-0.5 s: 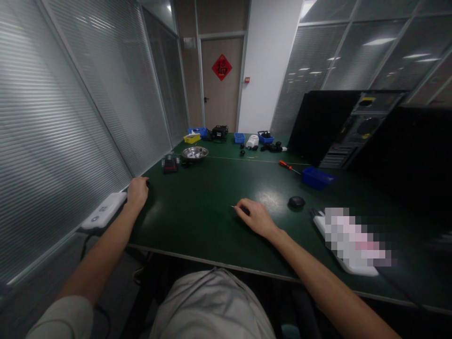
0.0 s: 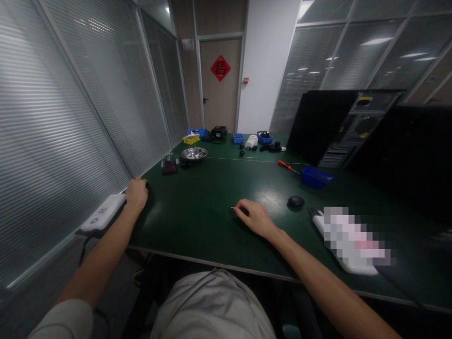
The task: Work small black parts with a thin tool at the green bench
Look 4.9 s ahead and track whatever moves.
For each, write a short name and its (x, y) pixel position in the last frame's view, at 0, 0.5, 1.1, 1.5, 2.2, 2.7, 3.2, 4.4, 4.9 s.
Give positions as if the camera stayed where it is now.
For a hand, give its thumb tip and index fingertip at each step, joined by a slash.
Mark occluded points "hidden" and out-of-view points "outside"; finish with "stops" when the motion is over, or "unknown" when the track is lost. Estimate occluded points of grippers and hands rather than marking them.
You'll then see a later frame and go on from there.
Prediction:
small black cap: (145, 184) (145, 184) (173, 189) (226, 209) (228, 210) (227, 211) (227, 210) (145, 184) (148, 184)
left hand: (144, 186)/(148, 184) (147, 183)/(148, 184) (176, 189)/(176, 188) (227, 210)/(230, 208) (227, 212)/(231, 210) (225, 206)/(226, 204) (227, 214)/(229, 210) (146, 184)/(149, 182) (146, 184)/(148, 183)

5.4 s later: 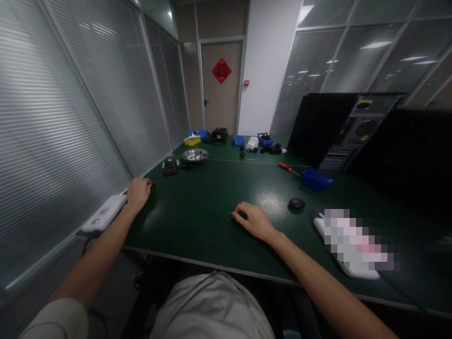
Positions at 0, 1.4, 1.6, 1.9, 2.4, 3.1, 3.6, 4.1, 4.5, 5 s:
small black cap: (152, 185) (229, 214) (229, 213) (229, 213) (227, 212) (220, 208) (146, 184) (143, 185) (144, 184) hidden
left hand: (152, 186)/(154, 185) (228, 216)/(231, 214) (228, 216)/(231, 213) (228, 215)/(230, 212) (226, 208)/(228, 207) (218, 208)/(223, 207) (147, 185)/(149, 183) (145, 184)/(147, 182) stops

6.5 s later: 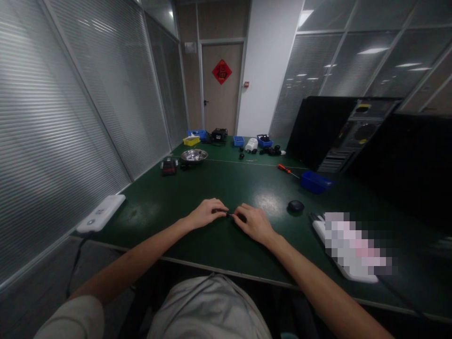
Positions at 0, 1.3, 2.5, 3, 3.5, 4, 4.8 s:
small black cap: (227, 214) (227, 214) (217, 215) (203, 207) (219, 210) (172, 185) (146, 184)
left hand: (226, 215)/(231, 212) (228, 217)/(230, 214) (219, 220)/(223, 216) (202, 208)/(207, 207) (215, 211)/(224, 211) (172, 187)/(176, 184) (148, 184)/(149, 182)

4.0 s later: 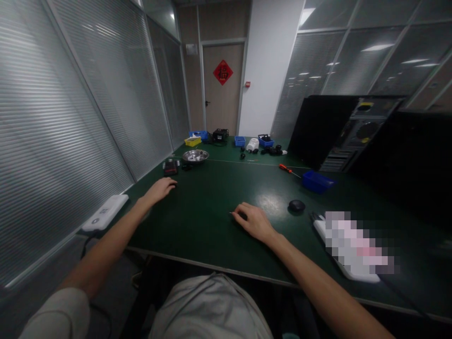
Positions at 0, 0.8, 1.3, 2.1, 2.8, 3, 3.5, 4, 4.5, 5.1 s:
small black cap: (174, 186) (149, 185) (150, 185) (150, 185) (152, 185) (152, 184) (186, 194) (224, 211) (226, 211) (228, 213)
left hand: (174, 187)/(178, 184) (150, 185)/(152, 183) (149, 183)/(152, 182) (148, 183)/(151, 183) (150, 186)/(151, 185) (151, 186)/(151, 186) (188, 194)/(188, 194) (225, 215)/(228, 211) (226, 214)/(229, 212) (228, 217)/(231, 215)

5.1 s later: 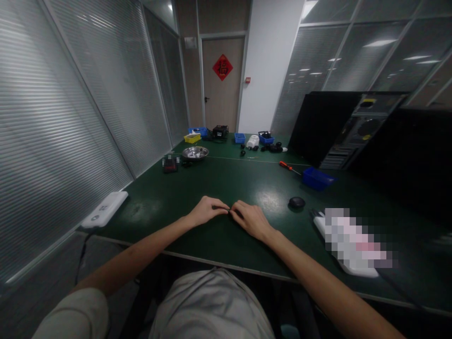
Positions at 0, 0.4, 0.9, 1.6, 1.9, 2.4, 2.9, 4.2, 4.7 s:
small black cap: (229, 210) (226, 210) (225, 208) (149, 181) (148, 181) (149, 181) hidden (228, 212) (228, 210)
left hand: (228, 213)/(231, 211) (223, 206)/(224, 204) (224, 211)/(229, 208) (150, 183)/(152, 180) (149, 181)/(151, 178) (149, 182)/(151, 181) (147, 182)/(148, 182) (228, 213)/(230, 211) (227, 212)/(230, 209)

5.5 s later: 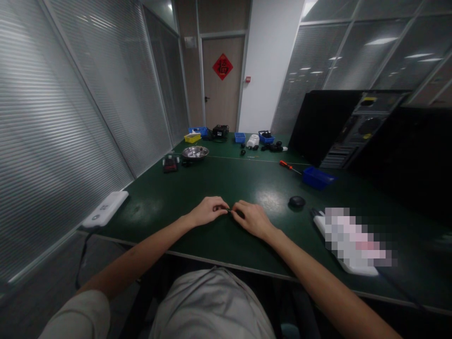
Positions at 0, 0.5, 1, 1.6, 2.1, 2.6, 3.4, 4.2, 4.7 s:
small black cap: (229, 210) (228, 209) (225, 209) (219, 203) (146, 183) (145, 182) (162, 184) (226, 209) (228, 209)
left hand: (228, 213)/(230, 211) (227, 209)/(229, 210) (222, 205)/(228, 206) (216, 204)/(221, 201) (147, 183)/(149, 180) (147, 182)/(148, 181) (163, 185)/(164, 185) (225, 211)/(227, 208) (225, 211)/(228, 209)

